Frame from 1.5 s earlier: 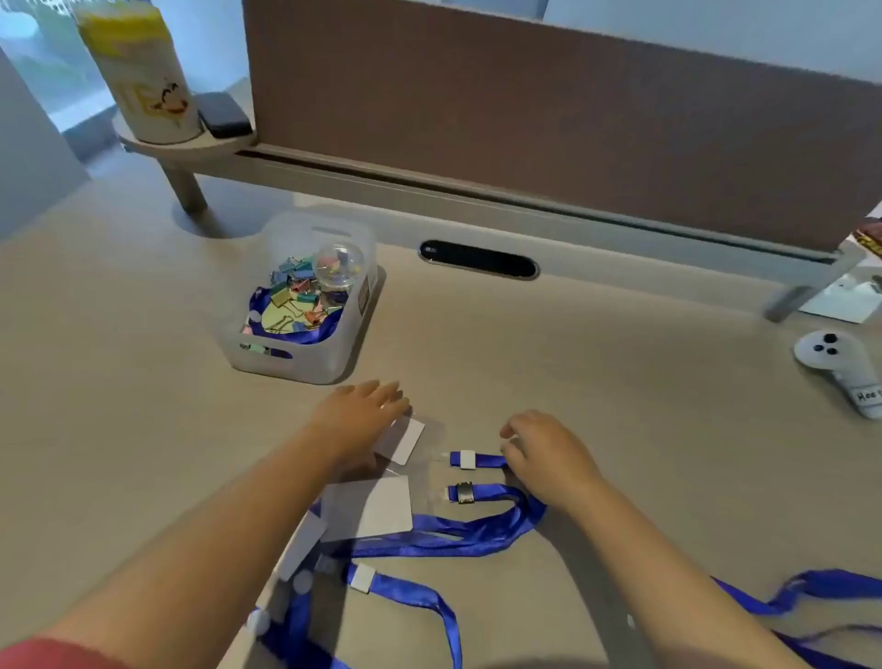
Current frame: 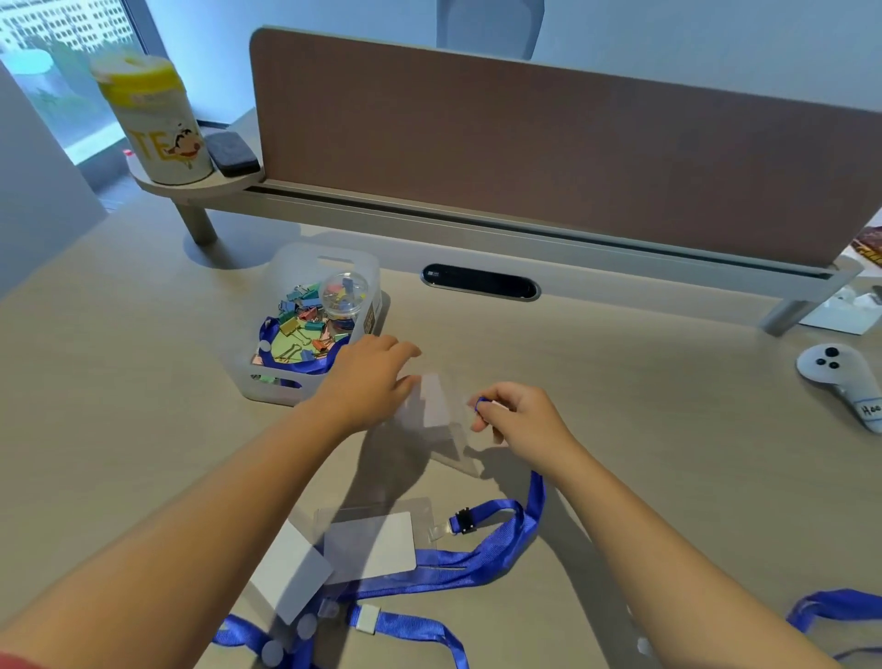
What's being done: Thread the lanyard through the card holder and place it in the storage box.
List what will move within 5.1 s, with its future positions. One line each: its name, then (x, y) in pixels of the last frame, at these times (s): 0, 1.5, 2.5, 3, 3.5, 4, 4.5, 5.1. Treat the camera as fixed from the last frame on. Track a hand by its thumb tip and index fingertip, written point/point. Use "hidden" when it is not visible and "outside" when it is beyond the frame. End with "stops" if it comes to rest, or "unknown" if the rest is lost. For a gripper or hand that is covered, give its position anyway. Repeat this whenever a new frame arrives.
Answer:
clear card holder with white card: (433, 403) (445, 412) (467, 414) (473, 335) (492, 196) (504, 147) (445, 357) (425, 390)
blue lanyard with white clasp: (533, 499) (507, 471) (500, 439) (502, 423) (583, 353) (598, 355) (537, 398) (515, 396)
left hand: (419, 366)/(422, 339) (448, 332)/(449, 332) (453, 330)/(466, 344) (483, 324)/(491, 302) (473, 194)/(460, 201) (468, 190)/(461, 192) (435, 328)/(432, 329) (422, 364)/(418, 363)
right hand: (479, 402)/(465, 408) (457, 347)/(455, 362) (460, 331)/(466, 345) (488, 290)/(505, 300) (544, 175)/(540, 196) (560, 172)/(553, 192) (564, 357)/(552, 349) (502, 417)/(548, 369)

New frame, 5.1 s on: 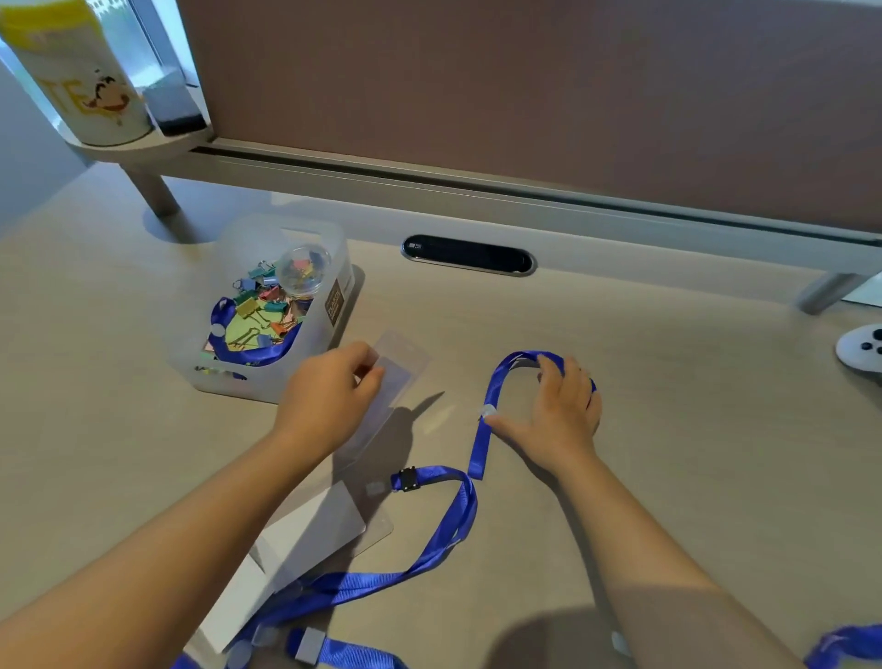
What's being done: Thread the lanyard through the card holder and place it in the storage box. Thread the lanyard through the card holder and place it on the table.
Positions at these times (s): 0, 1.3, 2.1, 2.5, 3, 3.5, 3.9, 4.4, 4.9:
clear card holder with white card: (383, 386) (103, 336) (292, 329) (502, 488) (548, 620) (564, 545) (530, 534) (472, 527) (474, 511)
blue lanyard with white clasp: (496, 389) (262, 217) (227, 321) (227, 321) hidden hidden hidden hidden hidden
left hand: (378, 356)/(377, 354) (80, 275)/(80, 293) (267, 314)/(275, 324) (482, 487)/(494, 453) (518, 620)/(537, 574) (545, 539)/(540, 514) (494, 501)/(499, 494) (466, 515)/(474, 452) (444, 521)/(459, 453)
right hand: (481, 413)/(538, 357) (264, 225)/(280, 219) (435, 356)/(443, 343) (644, 541)/(646, 515) (666, 637)/(661, 630) (715, 538)/(717, 530) (630, 495)/(607, 461) (513, 517)/(511, 584) (510, 523)/(503, 579)

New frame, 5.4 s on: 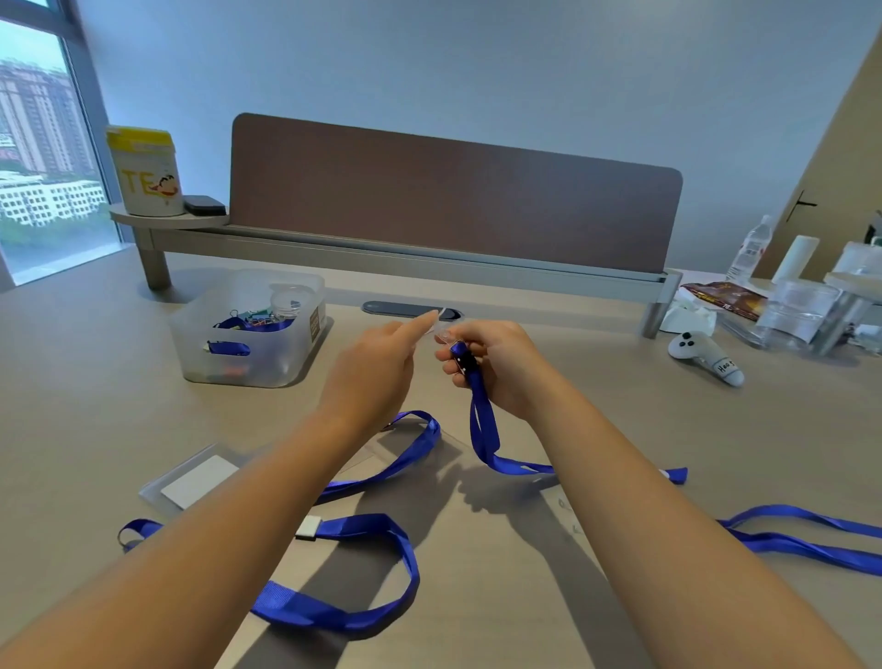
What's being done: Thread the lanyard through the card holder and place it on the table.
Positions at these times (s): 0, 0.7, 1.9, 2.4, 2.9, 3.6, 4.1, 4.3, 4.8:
clear card holder with white card: (411, 331) (370, 325) (414, 377) (407, 351) (399, 329) (374, 290) (378, 308) (381, 304) (371, 342)
blue lanyard with black buckle: (492, 452) (481, 462) (484, 451) (469, 445) (479, 456) (492, 331) (522, 324) (535, 307) (517, 356)
left hand: (410, 338)/(426, 298) (367, 393)/(400, 344) (408, 322)/(410, 328) (391, 314)/(394, 349) (396, 334)/(411, 345) (383, 294)/(385, 297) (386, 314)/(390, 321) (389, 311)/(392, 318) (386, 340)/(373, 346)
right hand: (447, 326)/(436, 342) (426, 345)/(419, 354) (406, 328)/(400, 337) (408, 319)/(398, 332) (455, 337)/(448, 347) (520, 321)/(472, 321) (574, 314)/(566, 310) (587, 298)/(574, 293) (561, 362)/(556, 359)

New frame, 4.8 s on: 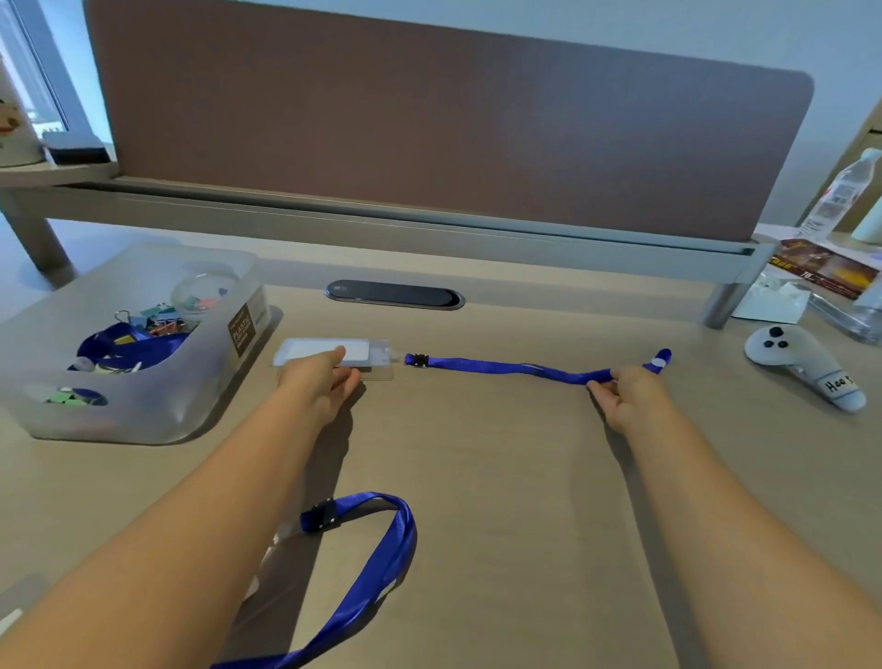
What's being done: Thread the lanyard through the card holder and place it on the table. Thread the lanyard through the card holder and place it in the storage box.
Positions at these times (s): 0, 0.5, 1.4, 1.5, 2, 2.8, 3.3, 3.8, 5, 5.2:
blue lanyard with black buckle: (537, 370) (550, 412) stops
clear card holder with white card: (241, 574) (241, 574) (235, 504) (231, 504) (296, 451) (292, 504) (267, 582) (304, 596) (280, 491) (330, 470)
blue lanyard with black buckle: (379, 572) (379, 572) (366, 576) (376, 586) (418, 625) outside outside outside outside outside
left hand: (347, 353)/(333, 356) (291, 438)/(289, 424) (171, 532)/(185, 511) (168, 523)/(183, 497) (197, 457)/(236, 415) (215, 562)/(243, 503) (297, 527)/(304, 461) (267, 554)/(289, 477) (275, 521)/(301, 436) (265, 427)/(296, 399)
right hand: (602, 381)/(593, 372) (530, 422)/(514, 438) (401, 563)/(408, 530) (396, 558)/(402, 522) (377, 507)/(416, 419) (335, 516)/(322, 552) (300, 532)/(270, 571) (307, 517)/(294, 505) (312, 424)/(249, 482) (319, 375)/(279, 460)

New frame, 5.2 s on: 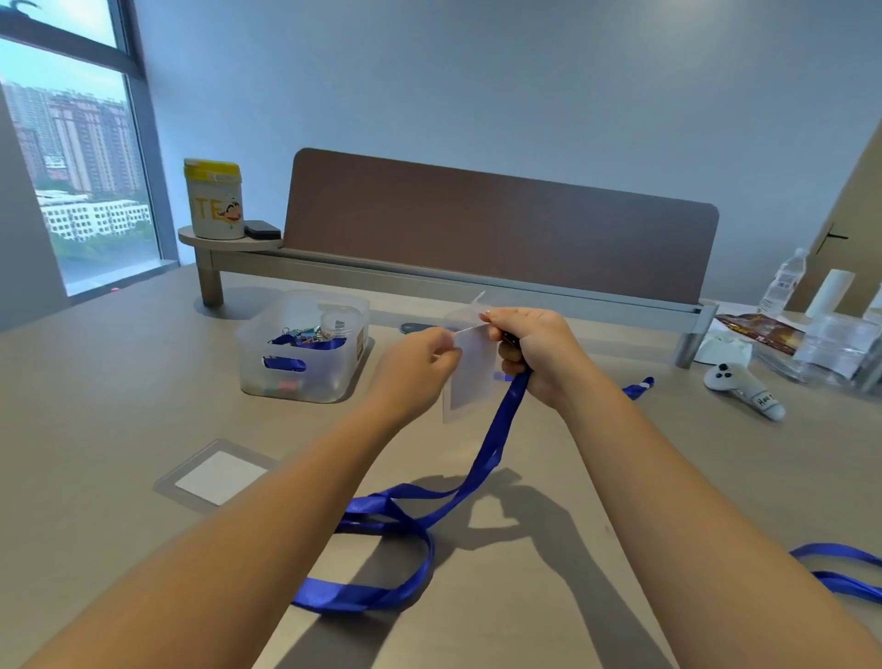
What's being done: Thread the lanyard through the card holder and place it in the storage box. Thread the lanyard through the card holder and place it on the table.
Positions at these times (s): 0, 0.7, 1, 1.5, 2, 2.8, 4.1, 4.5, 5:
clear card holder with white card: (470, 370) (501, 317) (456, 324) (405, 396) (368, 404) (242, 323) (479, 410) (564, 456) (539, 420)
blue lanyard with black buckle: (482, 462) (528, 467) (504, 452) (453, 498) (498, 501) (342, 301) (308, 331) stops
blue lanyard with white clasp: (834, 550) (834, 550) (834, 550) (834, 550) (834, 550) (834, 550) (834, 550) outside outside
left hand: (457, 338)/(457, 337) (477, 336)/(475, 332) (440, 317)/(435, 317) (394, 387)/(393, 378) (360, 392)/(358, 381) (228, 288)/(228, 285) (466, 412)/(485, 392) (546, 441)/(560, 425) (526, 402)/(528, 407)
right hand: (485, 313)/(480, 333) (521, 325)/(515, 341) (556, 310)/(538, 282) (466, 491)/(464, 483) (474, 485)/(481, 482) (347, 270)/(346, 267) (597, 473)/(598, 467) (668, 535)/(659, 534) (635, 416)/(637, 419)

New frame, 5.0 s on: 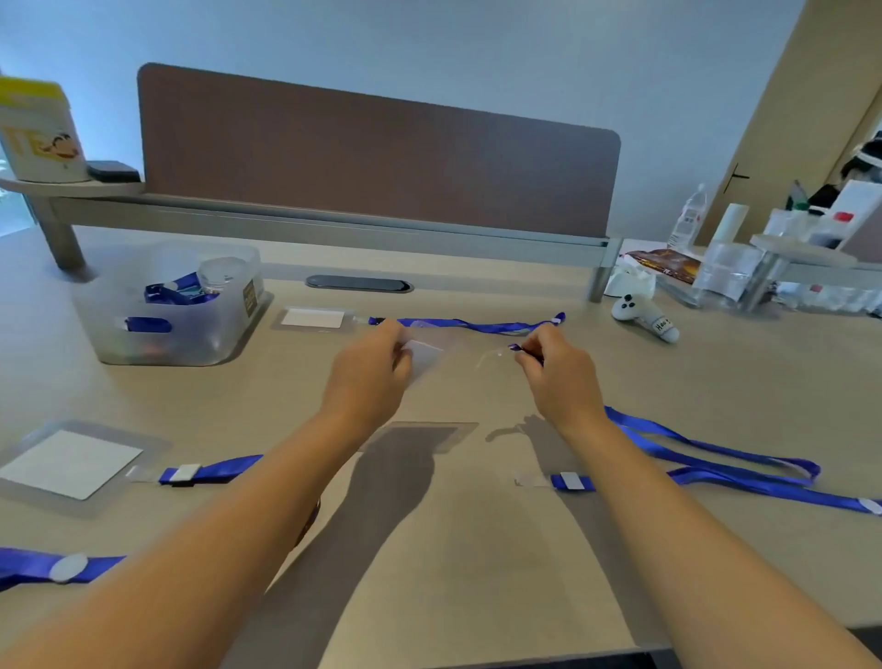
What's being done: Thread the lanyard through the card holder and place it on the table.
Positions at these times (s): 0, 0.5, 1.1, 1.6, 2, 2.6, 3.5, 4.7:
clear card holder with white card: (420, 359) (390, 351) (368, 326) (362, 309) (308, 303) (357, 346) (354, 343) (292, 255)
blue lanyard with white clasp: (696, 448) (614, 423) (459, 429) (444, 444) (430, 455) (418, 436) (397, 434) (504, 426)
left hand: (404, 341)/(409, 346) (370, 326)/(373, 303) (358, 312)/(363, 286) (349, 316)/(353, 272) (318, 378)/(345, 321) (340, 307)/(351, 297) (340, 288)/(338, 304) (315, 261)/(316, 265)
right hand: (520, 345)/(524, 348) (421, 297)/(417, 315) (400, 310)/(396, 330) (389, 296)/(373, 314) (366, 295)/(365, 326) (358, 314)/(345, 327) (342, 296)/(333, 308) (407, 310)/(366, 318)

